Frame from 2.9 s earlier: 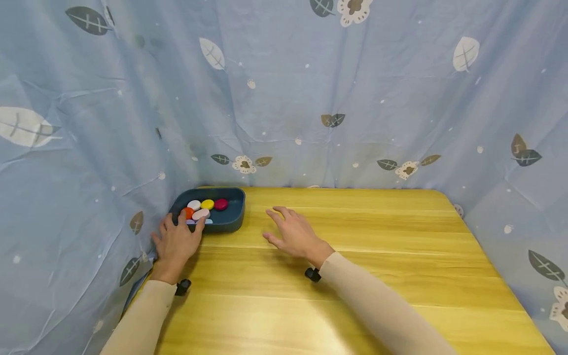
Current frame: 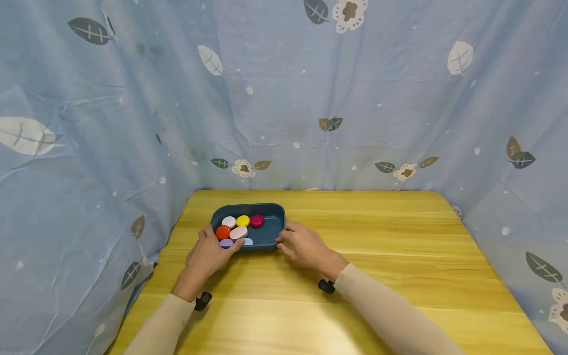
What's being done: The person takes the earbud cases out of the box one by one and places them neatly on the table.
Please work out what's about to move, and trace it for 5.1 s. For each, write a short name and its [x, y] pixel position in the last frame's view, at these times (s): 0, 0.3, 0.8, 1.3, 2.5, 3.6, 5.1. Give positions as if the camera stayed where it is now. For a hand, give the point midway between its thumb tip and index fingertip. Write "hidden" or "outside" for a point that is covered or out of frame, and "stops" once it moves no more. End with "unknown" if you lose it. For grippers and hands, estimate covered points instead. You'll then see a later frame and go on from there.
dark blue plastic box: [249, 227] [258, 230] [279, 234] [298, 237] [306, 240] stops
round magenta earbud case: [257, 221] [266, 224] [285, 227] [303, 230] [312, 232] [312, 233] [316, 237]
round yellow earbud case: [243, 221] [252, 223] [271, 226] [287, 229] [298, 233] stops
oval pale pink earbud case: [238, 233] [248, 235] [268, 238] [286, 242] [296, 245] stops
oval light blue earbud case: [247, 242] [257, 244] [275, 248] [294, 252] [304, 257] stops
left hand: [222, 235] [232, 240] [250, 244] [264, 246] [280, 238] unknown
right hand: [274, 246] [286, 248] [308, 254] [329, 258] [323, 240] [306, 239] [310, 241]

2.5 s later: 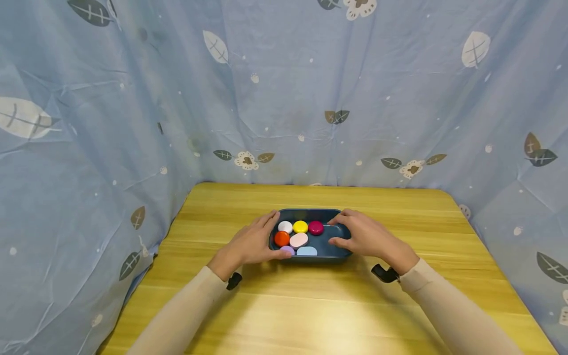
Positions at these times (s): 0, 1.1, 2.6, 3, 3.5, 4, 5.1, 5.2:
round magenta earbud case: [316, 228] [316, 229] [319, 233] [327, 227] [341, 220] [359, 216] [371, 228] [371, 228]
right hand: [327, 236] [309, 235] [313, 236] [321, 229] [335, 222] [354, 219] [364, 227] [364, 225]

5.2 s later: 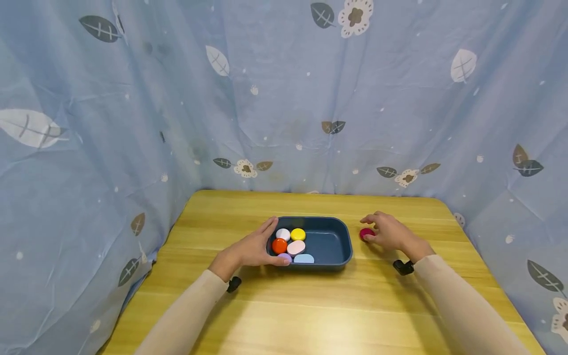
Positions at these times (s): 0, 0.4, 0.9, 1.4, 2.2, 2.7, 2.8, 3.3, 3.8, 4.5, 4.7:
round yellow earbud case: [298, 235] [298, 235] [298, 235] [298, 235] [302, 237] [305, 238] [305, 238] [308, 233] [317, 226] [351, 219] [359, 220]
right hand: [360, 232] [348, 224] [327, 221] [306, 232] [297, 243] [300, 243] [300, 243] [303, 237] [312, 229] [347, 222] [355, 224]

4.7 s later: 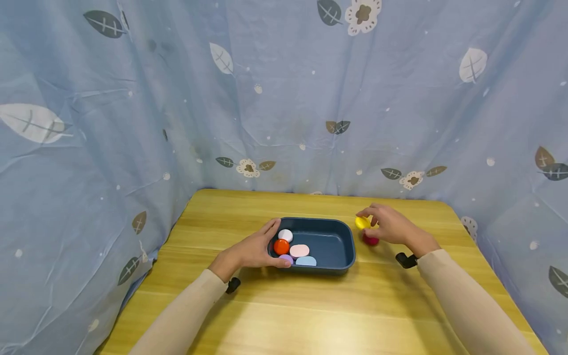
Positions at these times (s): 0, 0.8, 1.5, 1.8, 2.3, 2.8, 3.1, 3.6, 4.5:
round yellow earbud case: [363, 222] [390, 233] [394, 239] hidden hidden hidden [395, 239] stops
right hand: [359, 226] [386, 235] [387, 240] [376, 231] [349, 225] [320, 233] [308, 242] [295, 250] [293, 255]

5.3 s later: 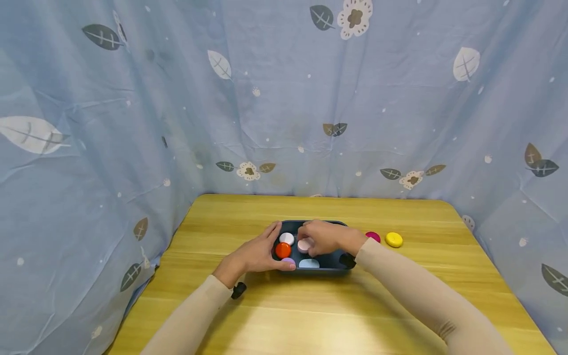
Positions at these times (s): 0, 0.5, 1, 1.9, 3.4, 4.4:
oval pale pink earbud case: [305, 245] [328, 233] [355, 227] [405, 228] hidden [417, 238]
right hand: [301, 248] [323, 236] [351, 229] [399, 228] [370, 221] [302, 258]

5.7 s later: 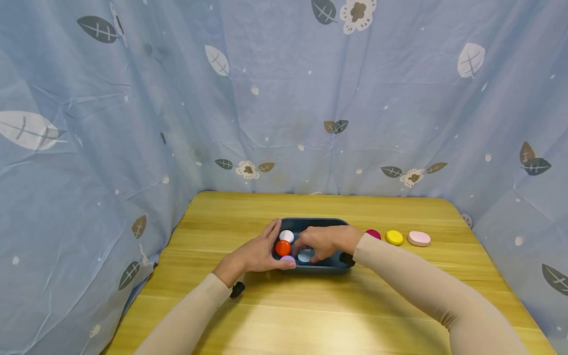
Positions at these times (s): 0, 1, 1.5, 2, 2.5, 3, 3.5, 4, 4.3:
oval light blue earbud case: [306, 255] [322, 240] [345, 233] [373, 235] [382, 250] [379, 255] stops
right hand: [300, 261] [314, 242] [339, 235] [366, 238] [375, 252] [371, 258] [371, 257] [358, 241] [334, 234]

